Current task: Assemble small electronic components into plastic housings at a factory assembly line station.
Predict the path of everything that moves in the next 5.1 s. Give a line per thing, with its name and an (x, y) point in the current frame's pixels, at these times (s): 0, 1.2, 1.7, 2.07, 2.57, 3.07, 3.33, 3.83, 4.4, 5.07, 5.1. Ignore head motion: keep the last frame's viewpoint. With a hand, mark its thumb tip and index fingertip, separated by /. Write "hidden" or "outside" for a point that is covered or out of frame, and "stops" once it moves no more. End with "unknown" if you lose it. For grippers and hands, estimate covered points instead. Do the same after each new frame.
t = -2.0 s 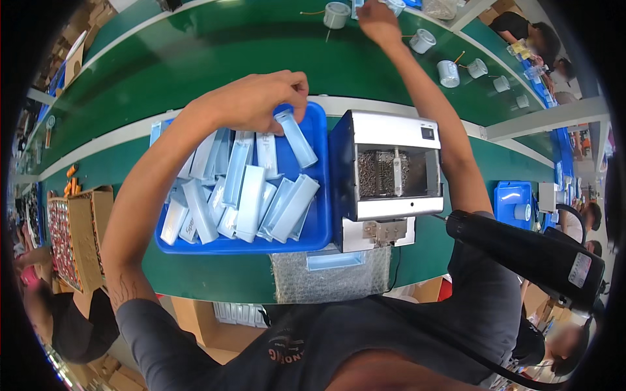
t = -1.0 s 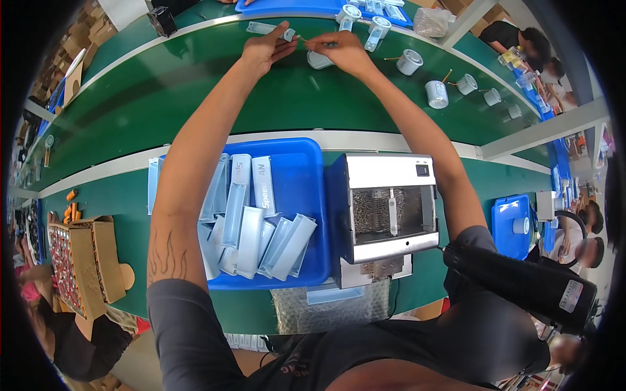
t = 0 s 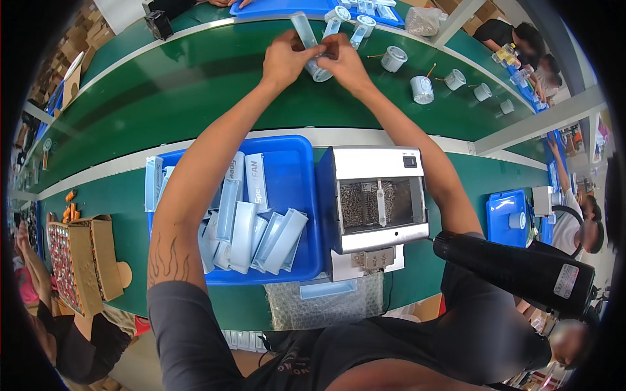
light blue fan handle shell: (305, 32) (322, 41) (322, 36) (318, 37) (319, 37) (327, 46) (363, 15) (371, 47) (373, 45) (378, 39) (378, 39)
round fan head with wire: (320, 70) (320, 69) (319, 68) (321, 67) (313, 68) (301, 76) (323, 17) (360, 31) (362, 30) (369, 24) (369, 24)
light blue fan handle shell: (256, 181) (256, 181) (256, 181) (256, 181) (256, 181) (256, 181) (256, 181) (256, 181) (276, 34) (285, 40) (284, 41)
round fan head with wire: (393, 59) (393, 59) (393, 59) (393, 59) (393, 59) (393, 59) (393, 59) (393, 59) (393, 59) (329, 68) (328, 66)
left hand: (324, 49)/(306, 44) (325, 73)/(315, 46) (325, 69)/(315, 49) (328, 67)/(313, 49) (324, 67)/(308, 50) (322, 68)/(326, 58) (290, 32)/(287, 25) (231, 179)/(255, 165) (290, 55)/(288, 58) (289, 49)/(283, 43) (288, 52)/(281, 42)
right hand: (312, 55)/(322, 41) (322, 53)/(319, 38) (331, 46)/(331, 37) (323, 51)/(324, 37) (330, 64)/(322, 54) (347, 27)/(341, 26) (380, 4)/(367, 6) (381, 39)/(382, 44) (365, 49)/(355, 38) (311, 48)/(308, 46) (313, 45)/(311, 43)

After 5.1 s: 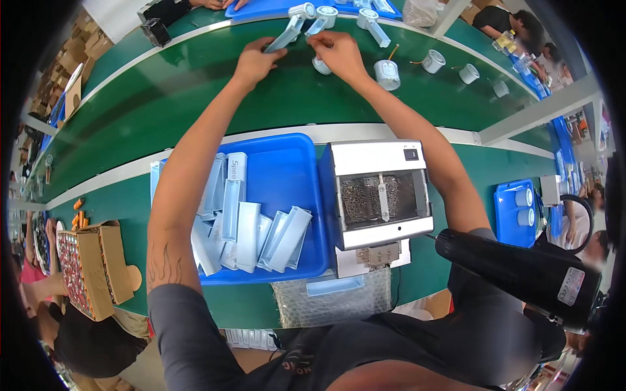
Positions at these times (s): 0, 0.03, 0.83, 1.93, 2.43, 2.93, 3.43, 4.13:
light blue fan handle shell: (282, 40) (281, 41) (281, 44) (335, 43) (323, 45) (322, 40) (313, 29) (362, 12)
round fan head with wire: (322, 65) (321, 63) hidden (326, 70) (317, 72) (317, 71) (321, 64) (332, 6)
left hand: (287, 49)/(280, 43) (285, 51)/(278, 42) (278, 52)/(277, 38) (331, 81)/(322, 54) (323, 77)/(316, 53) (325, 72)/(318, 55) (327, 56)/(317, 45) (276, 23)/(273, 23)
right hand: (308, 46)/(306, 44) (310, 43)/(308, 41) (308, 46)/(308, 44) (329, 59)/(334, 40) (322, 56)/(321, 40) (331, 56)/(323, 47) (332, 54)/(336, 46) (374, 8)/(367, 14)

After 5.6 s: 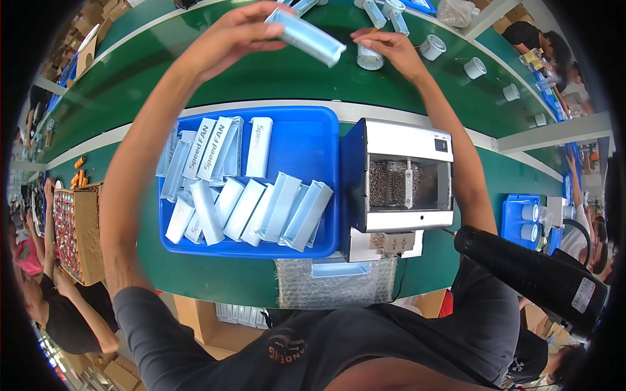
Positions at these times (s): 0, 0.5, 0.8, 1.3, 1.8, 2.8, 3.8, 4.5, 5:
light blue fan handle shell: (306, 37) (322, 13) (337, 13) (345, 18) (372, 17) (357, 22) (342, 20) (338, 18) (343, 18)
round fan head with wire: (370, 56) (357, 53) (358, 54) (362, 51) (362, 50) (344, 45) (331, 44) (322, 45) (324, 44)
left hand: (282, 33)/(293, 17) outside outside (339, 1)/outside (370, 59)/(336, 22) (347, 56)/(343, 26) (335, 54)/(329, 28) stops
right hand: (365, 42)/(355, 40) (344, 29)/(337, 34) (344, 36)/(339, 39) (356, 32)/(356, 19) (380, 20)/(371, 0) (356, 32)/(354, 17) (341, 28)/(340, 14) (357, 20)/(364, 15) (359, 47)/(349, 38)

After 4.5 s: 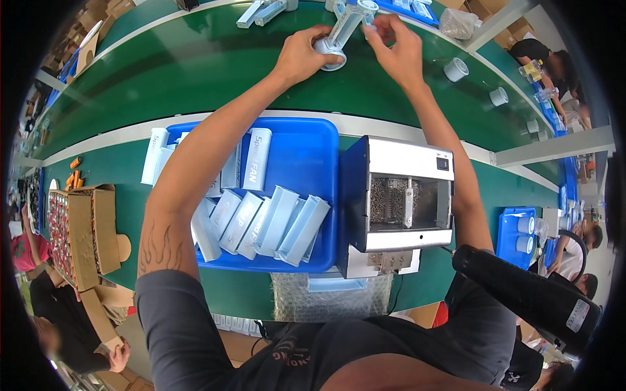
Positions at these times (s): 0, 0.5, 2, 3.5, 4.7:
light blue fan handle shell: (345, 26) (351, 27) (403, 28) hidden hidden
round fan head with wire: (331, 55) (332, 53) (387, 20) hidden (378, 2)
light blue fan handle shell: (256, 158) (256, 158) (269, 113) hidden (371, 33)
round fan head with wire: (439, 59) (439, 59) (439, 59) (364, 57) (363, 50)
left hand: (342, 59)/(334, 33) (342, 58)/(337, 34) (246, 115)/(267, 99) (361, 20)/(357, 8) (354, 71)/(352, 36)
right hand: (365, 30)/(372, 25) (365, 57)/(355, 48) (403, 31)/(406, 13) (362, 30)/(368, 27) (373, 34)/(371, 21)

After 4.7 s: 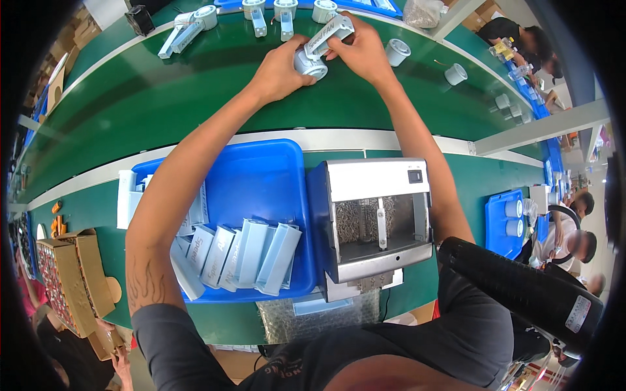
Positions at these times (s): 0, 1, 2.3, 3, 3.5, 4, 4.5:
light blue fan handle shell: (328, 36) (318, 42) (313, 36) (326, 46) (365, 25) (387, 32) hidden
round fan head with wire: (310, 64) (308, 60) (305, 62) (306, 64) (329, 18) (364, 18) (370, 13)
light blue fan handle shell: (199, 205) (199, 205) (199, 205) (199, 205) (199, 205) (199, 205) (202, 189)
left hand: (314, 79)/(309, 42) (310, 75)/(307, 44) (308, 71)/(299, 47) (306, 78)/(308, 48) (298, 18)/(291, 12) (195, 155)/(217, 136) (192, 183)/(202, 174)
right hand: (329, 37)/(326, 23) (316, 52)/(314, 36) (313, 68)/(325, 78) (321, 38)/(326, 34) (382, 15)/(374, 20) (398, 34)/(393, 42) (355, 32)/(352, 20)

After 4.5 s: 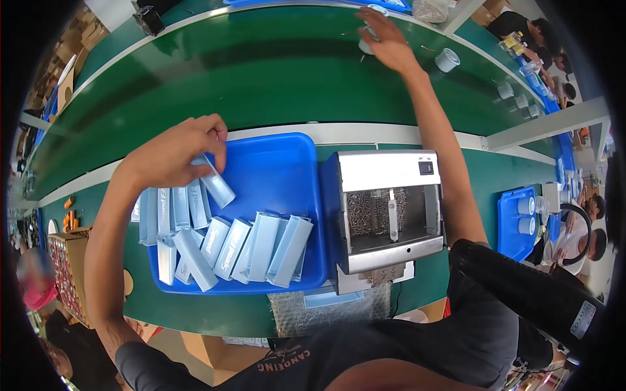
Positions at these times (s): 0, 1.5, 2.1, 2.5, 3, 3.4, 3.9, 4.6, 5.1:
light blue fan handle shell: (213, 181) (313, 9) (335, 27) (355, 32) (350, 33) (349, 33) (347, 33) (343, 33) (341, 33)
round fan head with wire: (368, 41) (343, 61) (344, 61) (347, 62) (342, 60) (338, 61) (334, 60) (327, 59) (324, 59)
left hand: (204, 176)/(213, 167) (326, 18)/(313, 3) (346, 41)/(330, 17) (357, 75)/(354, 41) (354, 69)/(346, 38) (349, 69)/(340, 42) (348, 68)/(338, 40) (343, 69)/(331, 42) (339, 70)/(328, 36)
right hand: (364, 26)/(360, 14) (329, 41)/(328, 44) (338, 29)/(342, 14) (351, 34)/(356, 19) (347, 39)/(350, 17) (342, 36)/(347, 20) (341, 33)/(345, 19) stops

